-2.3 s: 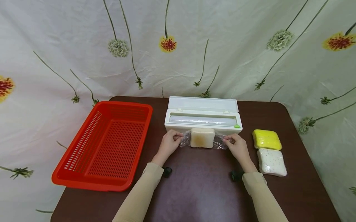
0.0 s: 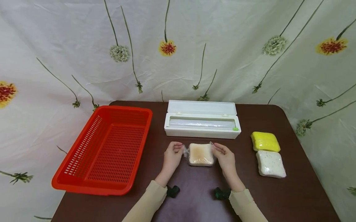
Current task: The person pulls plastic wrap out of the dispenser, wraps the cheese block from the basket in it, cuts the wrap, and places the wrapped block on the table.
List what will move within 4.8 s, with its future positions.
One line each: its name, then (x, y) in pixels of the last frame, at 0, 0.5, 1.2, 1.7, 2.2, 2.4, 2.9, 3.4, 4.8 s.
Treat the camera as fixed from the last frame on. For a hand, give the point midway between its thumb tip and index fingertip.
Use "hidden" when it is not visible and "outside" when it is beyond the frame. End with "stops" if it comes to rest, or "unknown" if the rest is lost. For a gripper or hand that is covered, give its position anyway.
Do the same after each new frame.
left hand: (176, 145) (178, 146) (192, 156) (193, 159) (190, 158) unknown
right hand: (206, 146) (201, 151) (200, 154) (199, 155) (198, 154) (195, 155) (201, 154) (204, 156) (206, 145)

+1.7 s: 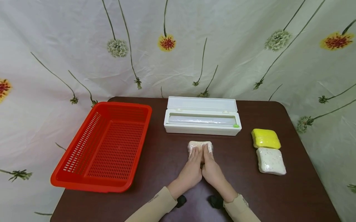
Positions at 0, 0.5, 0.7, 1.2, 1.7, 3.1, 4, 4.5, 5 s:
cream cheese block in clear plastic wrap: (200, 151) (200, 151) (200, 151) (200, 151) (202, 150) (203, 151) (217, 155) (259, 174) hidden
right hand: (198, 152) (198, 151) (195, 153) (201, 151) (204, 153) (206, 143) (215, 154) (259, 175) unknown

